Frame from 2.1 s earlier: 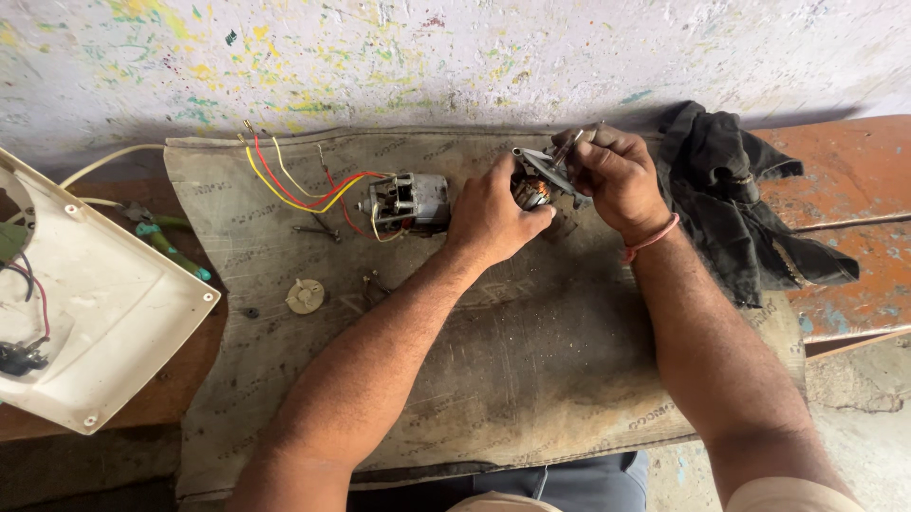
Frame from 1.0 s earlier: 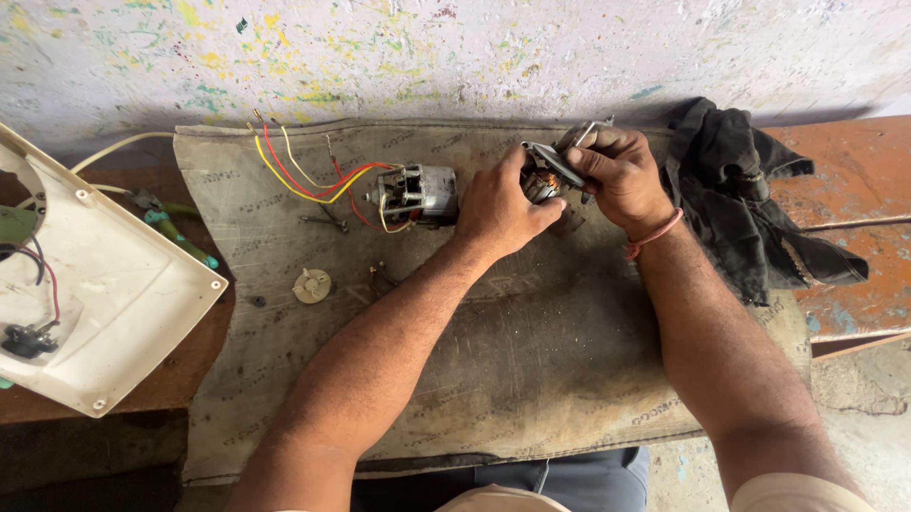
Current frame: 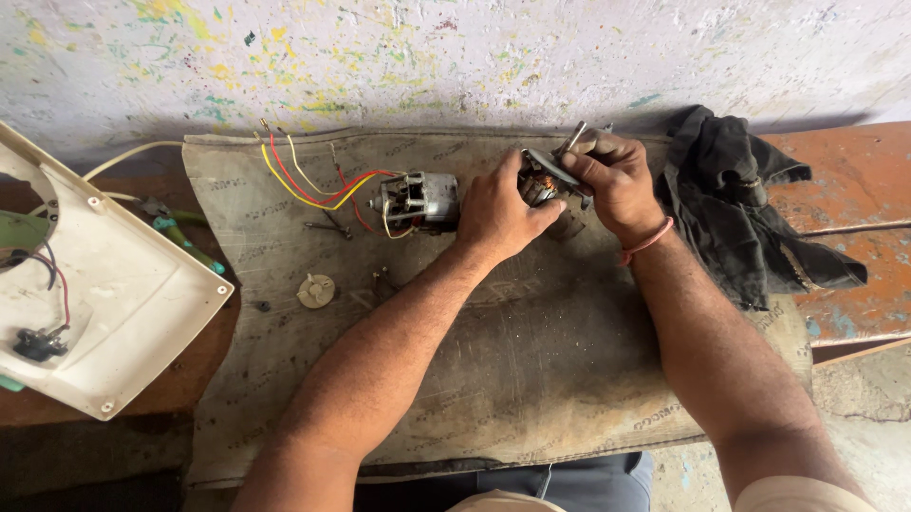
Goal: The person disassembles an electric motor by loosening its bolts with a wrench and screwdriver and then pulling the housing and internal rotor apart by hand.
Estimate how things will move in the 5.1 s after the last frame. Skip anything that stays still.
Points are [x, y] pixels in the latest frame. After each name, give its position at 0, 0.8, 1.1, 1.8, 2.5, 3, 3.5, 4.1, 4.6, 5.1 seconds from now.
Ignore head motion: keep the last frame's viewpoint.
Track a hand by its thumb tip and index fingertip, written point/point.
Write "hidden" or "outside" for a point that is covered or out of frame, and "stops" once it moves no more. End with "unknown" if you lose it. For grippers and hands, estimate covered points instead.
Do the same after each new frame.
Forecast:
motor rotor with shaft and dark fan disc: [545, 181] [533, 167] [535, 164] [552, 164] [548, 168] [556, 179] [554, 174] [553, 171] [542, 164] [571, 165]
left hand: [562, 202]/[530, 163] [553, 174]/[526, 161] [561, 169]/[523, 161] [514, 130]/[506, 135] [514, 135]/[510, 137] [516, 159]/[518, 146] [517, 153]/[514, 148] [512, 152]/[507, 149] [497, 135]/[494, 144] [517, 151]/[516, 146]
right hand: [571, 157]/[573, 158] [525, 215]/[529, 151] [524, 201]/[535, 159] [553, 198]/[550, 165] [542, 192]/[562, 147] [583, 170]/[561, 191] [573, 180]/[557, 191] [557, 196]/[554, 176] [547, 175]/[568, 147] [566, 188]/[578, 153]

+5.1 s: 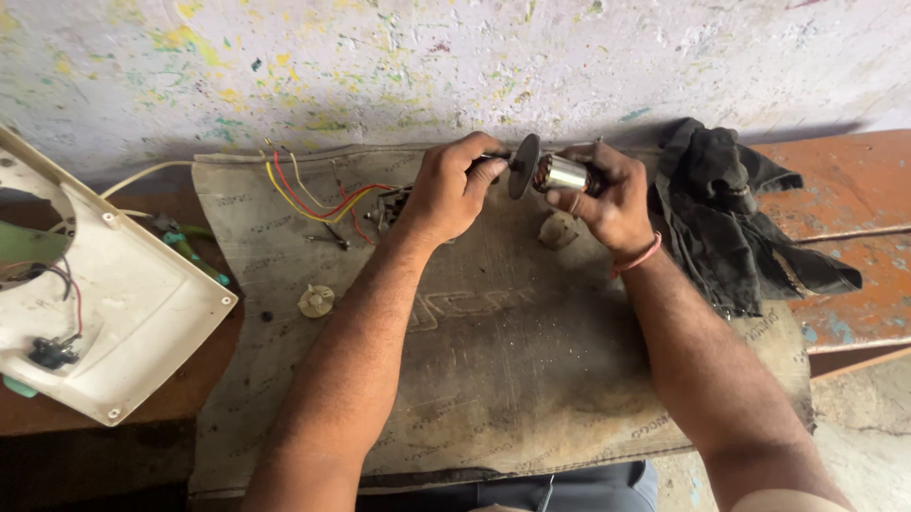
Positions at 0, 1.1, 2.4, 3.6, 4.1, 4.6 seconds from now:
left hand: [503, 160]/[502, 156] [496, 146]/[483, 161] [490, 139]/[472, 187] [494, 152]/[485, 176] [492, 146]/[476, 180] [494, 152]/[487, 170]

